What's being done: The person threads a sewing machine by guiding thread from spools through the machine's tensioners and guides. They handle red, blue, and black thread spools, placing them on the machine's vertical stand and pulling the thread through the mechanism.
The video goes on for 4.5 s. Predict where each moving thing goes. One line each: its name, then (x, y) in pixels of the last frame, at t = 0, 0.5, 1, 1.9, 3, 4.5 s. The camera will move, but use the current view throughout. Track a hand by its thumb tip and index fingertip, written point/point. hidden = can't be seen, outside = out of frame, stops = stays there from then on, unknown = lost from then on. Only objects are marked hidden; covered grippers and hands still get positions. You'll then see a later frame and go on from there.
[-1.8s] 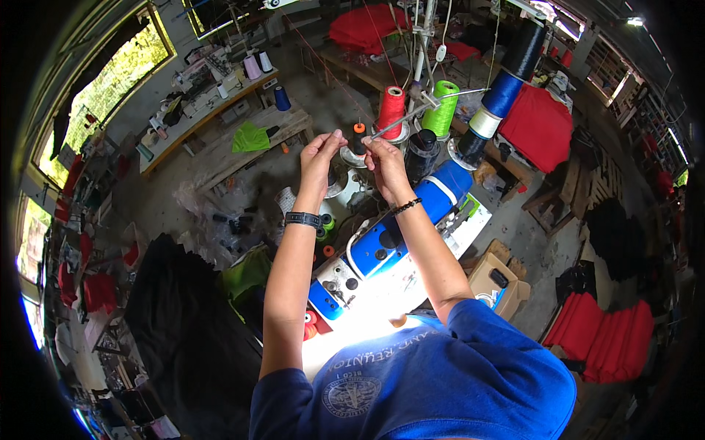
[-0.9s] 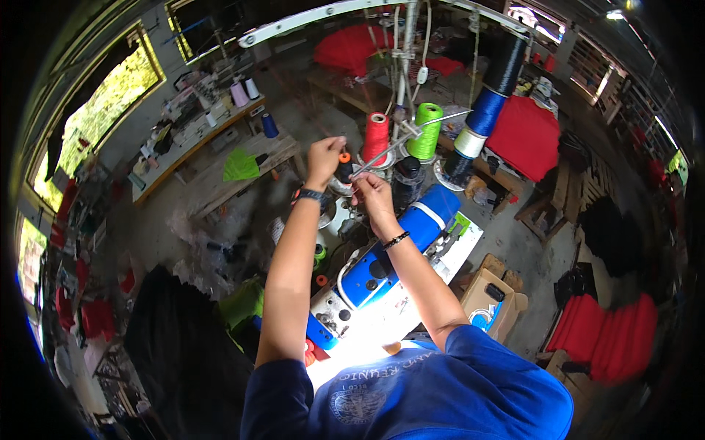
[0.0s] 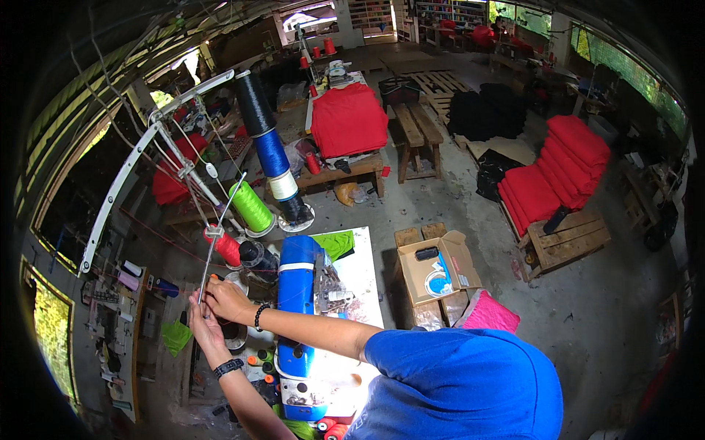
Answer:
red sewing thread: (203, 299) (200, 299) (202, 300) (208, 309) (212, 323) (207, 329)
left hand: (190, 299)/(196, 290) (189, 308)/(193, 302) (189, 310)/(187, 302) (209, 312)/(211, 305) (215, 329)/(211, 319) (225, 331)/(227, 326)
right hand: (208, 296)/(209, 293) (209, 298)/(209, 297) (207, 300)/(207, 295) (214, 307)/(217, 305) (215, 315)/(217, 320) (213, 331)/(209, 326)

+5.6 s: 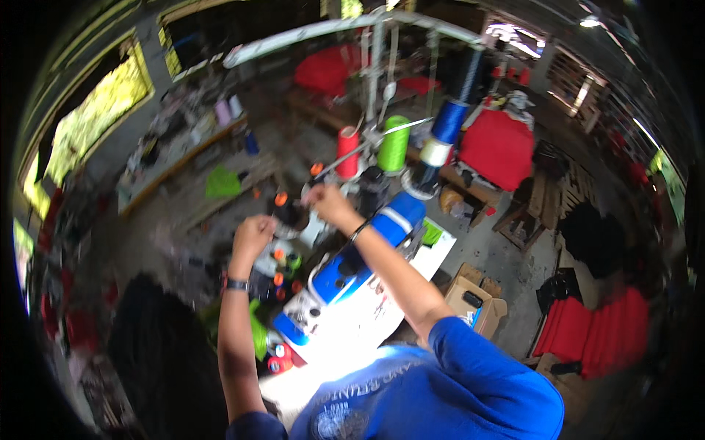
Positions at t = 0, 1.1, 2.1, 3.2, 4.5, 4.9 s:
red sewing thread: (289, 211) (297, 200) (299, 161) (302, 147) (303, 164) (298, 175)
left hand: (274, 220)/(273, 219) (285, 190)/(289, 187) (284, 189)/(290, 187) (283, 144)/(286, 140) (290, 151)/(278, 139) (296, 174)/(267, 143)
right hand: (311, 204)/(307, 203) (300, 206)/(302, 210) (300, 143)/(309, 135) (323, 154)/(314, 162) (321, 164)/(315, 167) (306, 177)/(296, 169)

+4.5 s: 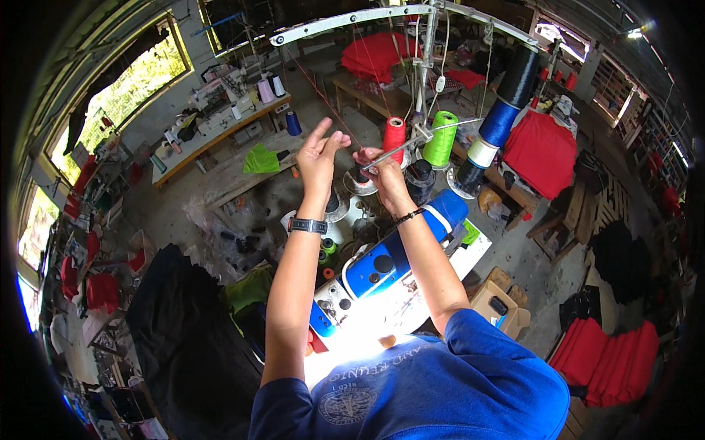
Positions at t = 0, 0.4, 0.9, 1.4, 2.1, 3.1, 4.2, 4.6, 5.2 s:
red sewing thread: (351, 148) (345, 159) (341, 162) (342, 154) (339, 164) (335, 154) stops
left hand: (338, 135)/(326, 121) (343, 159)/(315, 123) (338, 162)/(322, 127) (337, 161)/(341, 158) (338, 160)/(338, 159) (334, 158)/(331, 152) (325, 158)/(327, 153) (326, 158)/(330, 152) (327, 161)/(332, 159)
right hand: (369, 150)/(363, 152) (353, 162)/(344, 153) (342, 164)/(338, 164) (347, 151)/(348, 151) (336, 163)/(332, 161) (342, 154)/(337, 153) (341, 166)/(342, 159) (344, 164)/(344, 154) (341, 158)/(341, 157)

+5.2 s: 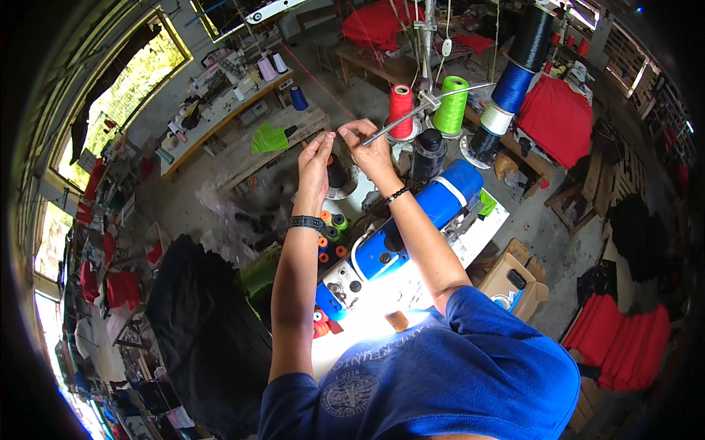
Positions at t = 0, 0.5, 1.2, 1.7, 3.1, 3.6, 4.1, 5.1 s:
red sewing thread: (337, 131) (344, 128) (347, 132) (334, 136) (346, 135) (352, 131) (344, 138) (337, 139)
left hand: (328, 137)/(334, 134) (328, 136)/(333, 132) (326, 138)/(332, 134) (312, 137)/(317, 132) (339, 137)/(343, 133) (323, 133)/(328, 128) (324, 129)/(328, 125) (336, 146)/(337, 137)
right hand: (343, 133)/(343, 131) (357, 119)/(353, 122) (355, 126)/(352, 130) (341, 137)/(343, 139) (355, 143)/(350, 140) (367, 132)/(371, 110) (359, 151)/(358, 153) (342, 148)/(343, 137)

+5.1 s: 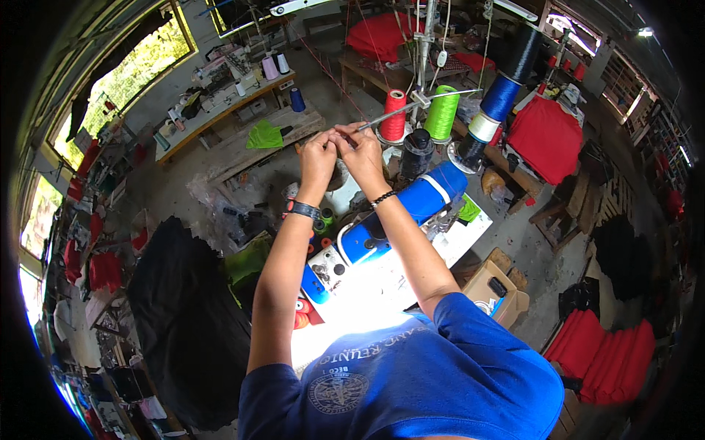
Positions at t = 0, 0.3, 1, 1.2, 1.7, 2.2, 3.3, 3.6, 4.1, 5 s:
right hand: (339, 138)/(341, 129) (354, 124)/(343, 125) (335, 132)/(337, 132) (335, 127)/(338, 129) (342, 121)/(346, 127) (339, 120)/(342, 127) (333, 123)/(328, 126) (336, 122)/(331, 125) (338, 137)/(337, 136) (336, 133)/(337, 128)

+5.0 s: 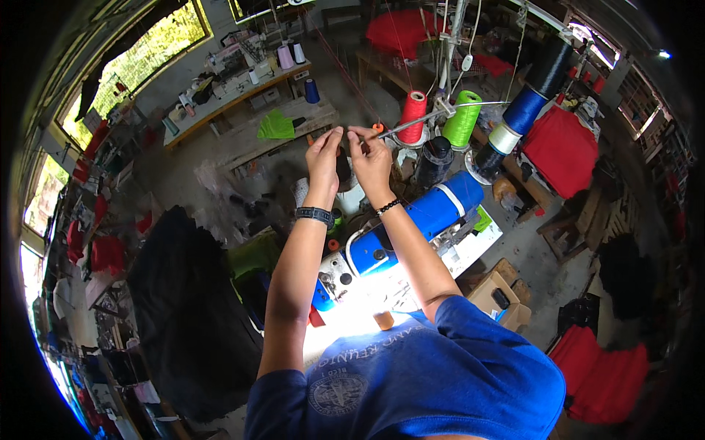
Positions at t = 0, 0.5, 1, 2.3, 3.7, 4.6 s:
red sewing thread: (346, 130) (347, 129) (343, 128) (370, 115) (343, 150) hidden
left hand: (340, 131)/(342, 128) (342, 134)/(345, 130) (339, 132)/(344, 130) (349, 101)/(357, 103) (348, 115)/(343, 104) (402, 147)/(404, 137)
right hand: (353, 134)/(354, 130) (352, 135)/(353, 128) (349, 136)/(352, 132) (392, 121)/(387, 121) (347, 216)/(340, 188) (413, 90)/(409, 92)

